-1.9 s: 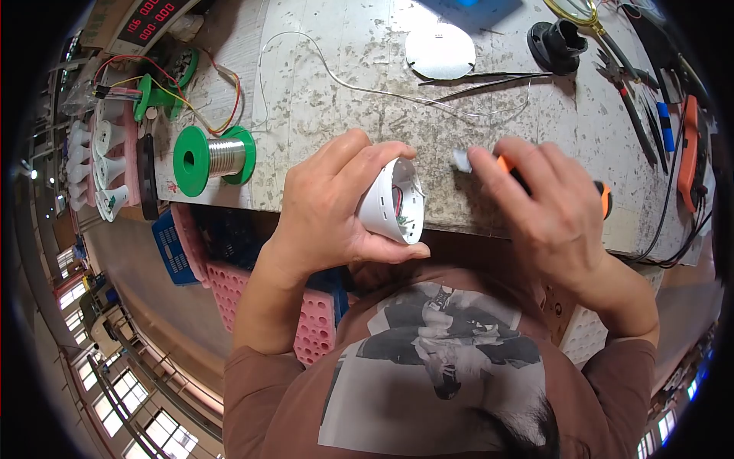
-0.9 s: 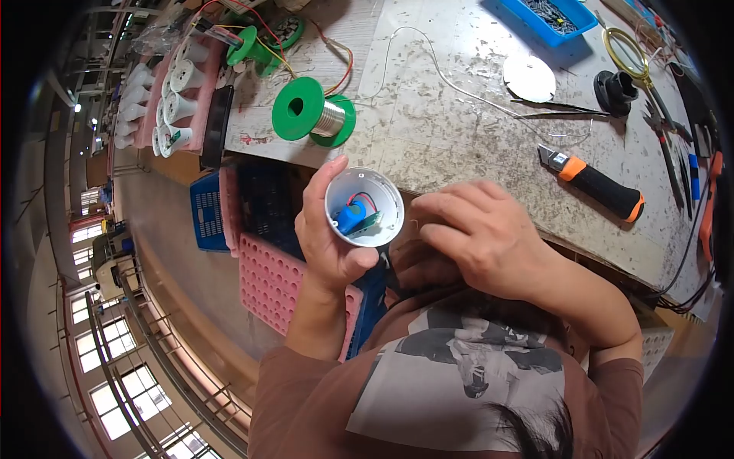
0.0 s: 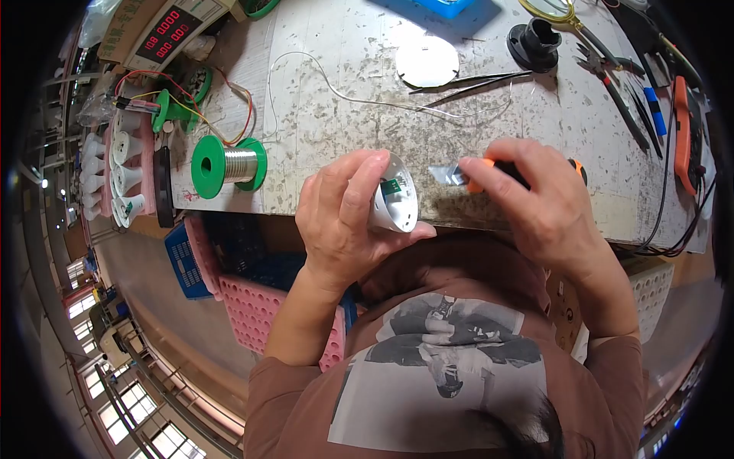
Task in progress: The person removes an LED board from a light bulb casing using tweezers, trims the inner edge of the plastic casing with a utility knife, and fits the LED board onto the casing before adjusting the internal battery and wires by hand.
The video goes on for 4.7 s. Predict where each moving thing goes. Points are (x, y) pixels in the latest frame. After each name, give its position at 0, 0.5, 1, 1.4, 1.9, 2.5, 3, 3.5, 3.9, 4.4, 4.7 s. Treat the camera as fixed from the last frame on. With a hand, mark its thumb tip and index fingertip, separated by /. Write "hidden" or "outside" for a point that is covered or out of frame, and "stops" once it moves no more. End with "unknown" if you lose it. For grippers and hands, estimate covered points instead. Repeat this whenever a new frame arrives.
white plastic bulb casing: (391, 194) (395, 204) (395, 202) (395, 198) (392, 195) (394, 191) (394, 191) (393, 190) (393, 190) (393, 184) (388, 176)
orange and black utility knife: (508, 174) (492, 207) (489, 210) (490, 206) (490, 205) (494, 199) (493, 196) (491, 198) (493, 201) (495, 191) (497, 186)
left hand: (436, 232)/(381, 151) (435, 223)/(384, 164) (433, 222)/(382, 160) (433, 221)/(387, 145) (432, 219)/(390, 144) (432, 225)/(383, 137) (436, 215)/(393, 137) (435, 214)/(393, 137) (433, 212)/(392, 137) (430, 225)/(384, 132) (428, 218)/(380, 127)
right hand: (500, 193)/(473, 159) (474, 235)/(440, 209) (471, 236)/(441, 208) (463, 231)/(441, 206) (477, 233)/(443, 207) (471, 224)/(446, 193) (477, 221)/(445, 195) (479, 226)/(440, 199) (457, 229)/(445, 200) (464, 219)/(444, 188) (457, 215)/(441, 183)

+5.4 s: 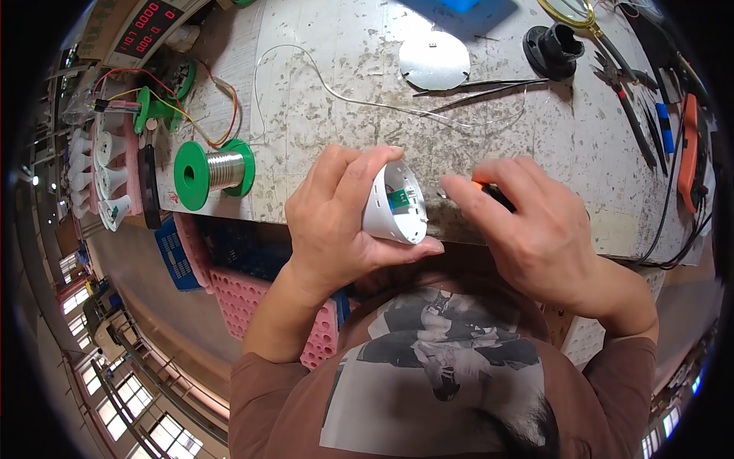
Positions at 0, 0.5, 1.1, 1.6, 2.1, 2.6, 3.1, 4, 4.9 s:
orange and black utility knife: (507, 199) (501, 227) (501, 223) (502, 214) (506, 206) (510, 194) (507, 207) (536, 173) (529, 182)
left hand: (434, 243)/(383, 150) (436, 244)/(396, 153) (432, 248)/(387, 146) (433, 242)/(386, 141) (433, 234)/(399, 149) (431, 240)/(388, 146) (433, 242)/(387, 145) (432, 243)/(393, 146) (436, 250)/(397, 151)
right hand: (481, 216)/(458, 177) (483, 252)/(456, 223) (473, 250)/(452, 218) (476, 245)/(449, 212) (467, 234)/(448, 202) (479, 218)/(457, 178) (475, 237)/(455, 202) (507, 185)/(487, 148) (467, 239)/(465, 225)

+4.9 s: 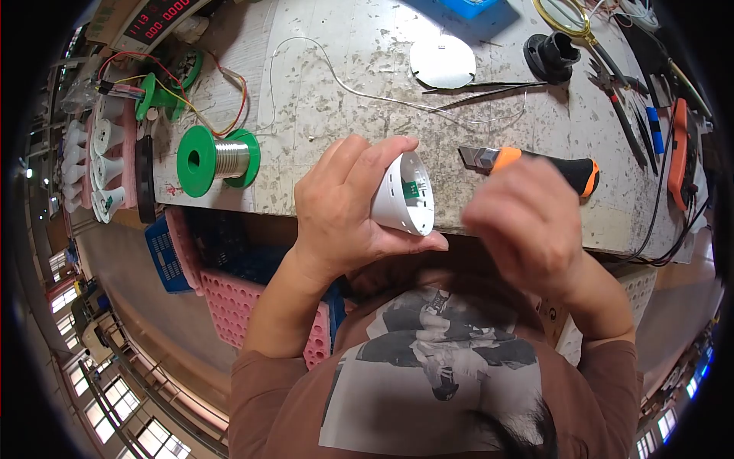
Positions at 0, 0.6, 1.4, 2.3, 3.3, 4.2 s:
white plastic bulb casing: (403, 195) (398, 197) (400, 207) (413, 219) (403, 201) (377, 227)
left hand: (444, 240)/(410, 141) (435, 259)/(393, 139) (446, 251)/(403, 150) (447, 260)/(424, 194) (441, 250)/(421, 213) (370, 307)/(347, 160)
right hand: (476, 226)/(474, 211) (456, 226)/(453, 212) (460, 257)/(469, 240) (441, 196)/(436, 170) (493, 191)/(507, 173) (508, 175)/(518, 152)

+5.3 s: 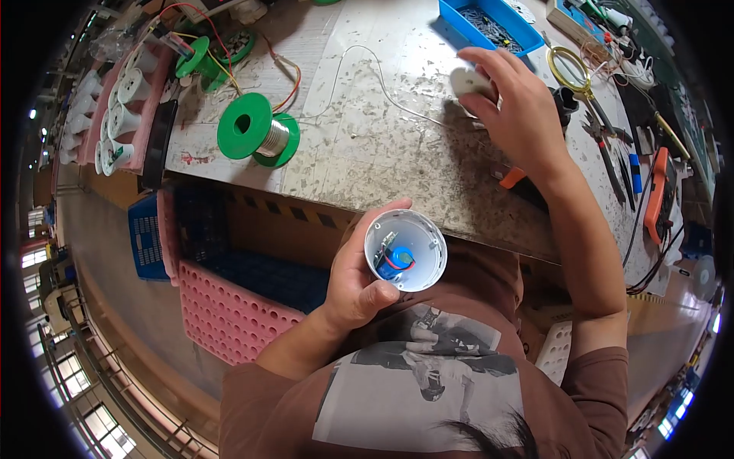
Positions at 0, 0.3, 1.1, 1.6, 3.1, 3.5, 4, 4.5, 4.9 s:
white plastic bulb casing: (405, 250) (430, 250) (445, 254) (442, 243) (434, 239) (429, 235) stops
round LED board: (471, 87) (469, 226) (492, 251) (503, 226) (463, 221) (457, 215) stops
left hand: (390, 295)/(396, 200) (428, 305)/(411, 191) (430, 306)/(437, 195) (452, 285)/(429, 188) (463, 279)/(425, 196) (459, 270)/(416, 190) (460, 269)/(417, 191) (457, 265)/(419, 193) (456, 263)/(419, 194)
right hand: (466, 99)/(467, 62) (459, 215)/(465, 202) (492, 300)/(480, 234) (527, 254)/(498, 188) (472, 253)/(470, 224) (475, 240)/(469, 225) (472, 240)/(470, 233) (469, 242)/(475, 236) (469, 242)/(461, 221)

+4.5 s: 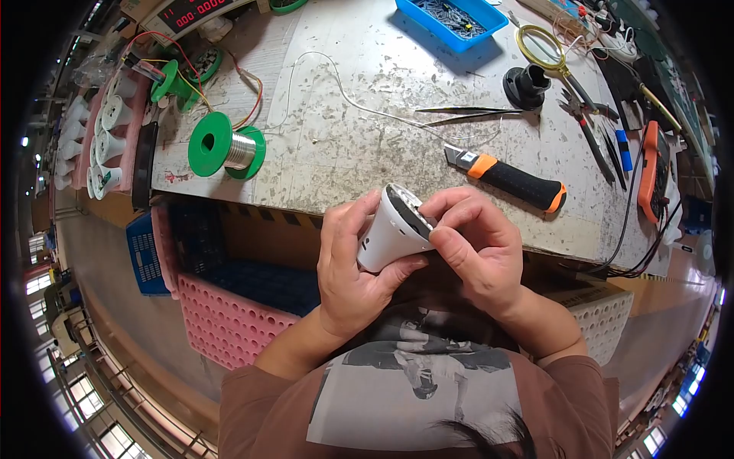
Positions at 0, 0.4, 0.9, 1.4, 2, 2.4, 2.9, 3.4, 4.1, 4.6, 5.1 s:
white plastic bulb casing: (392, 232) (391, 233) (390, 235) (382, 243) (380, 247) (383, 244) (383, 248) (383, 247) (394, 246) (400, 246) (415, 238)
round LED board: (412, 210) (410, 210) (412, 221) (406, 234) (407, 243) (411, 241) (408, 246) (413, 240) (425, 241) (430, 239) (443, 232)
left hand: (425, 263)/(374, 192) (424, 260)/(375, 193) (423, 263)/(377, 198) (421, 269)/(375, 212) (420, 281)/(376, 209) (420, 281)/(379, 207) (421, 281)/(383, 212) (418, 282)/(383, 205) (426, 280)/(394, 204) (425, 270)/(409, 211) (423, 265)/(403, 214)
right hand: (429, 239)/(436, 232) (428, 239)/(417, 217) (419, 252)/(409, 220) (419, 269)/(394, 229) (409, 266)/(395, 227) (410, 265)/(400, 235) (410, 267)/(400, 238) (413, 260)/(408, 214) (424, 244)/(422, 227) (429, 245)/(435, 229) (444, 238)/(450, 222)

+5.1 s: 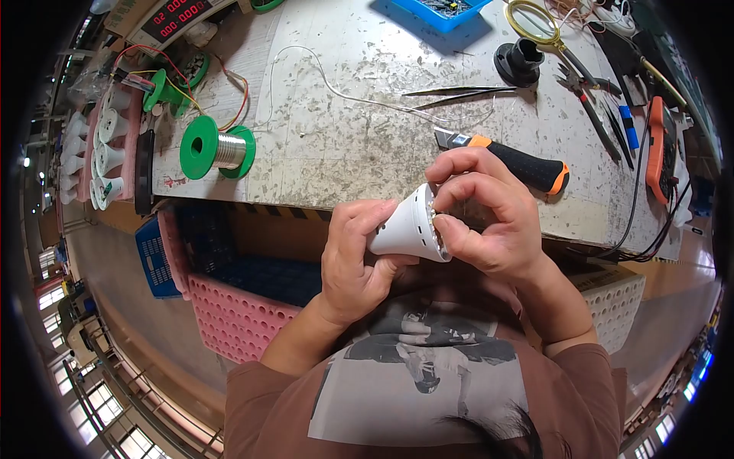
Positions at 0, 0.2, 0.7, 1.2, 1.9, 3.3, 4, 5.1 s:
white plastic bulb casing: (407, 227) (407, 227) (404, 223) (359, 220) (376, 241) (392, 270) stops
round LED board: (434, 220) (437, 220) (435, 217) (391, 211) (386, 216) (408, 259) stops
left hand: (418, 255)/(392, 203) (417, 251)/(391, 205) (408, 247)/(383, 204) (368, 255)/(363, 191) (332, 240)/(384, 199) (350, 256)/(414, 231) (354, 237)/(416, 229) (364, 257)/(411, 228)
right hand: (435, 226)/(441, 209) (438, 227)/(444, 209) (442, 222)/(446, 204) (446, 201)/(447, 180) (424, 244)/(421, 196) (449, 277)/(443, 261) (453, 272)/(444, 255) (443, 267)/(442, 253)

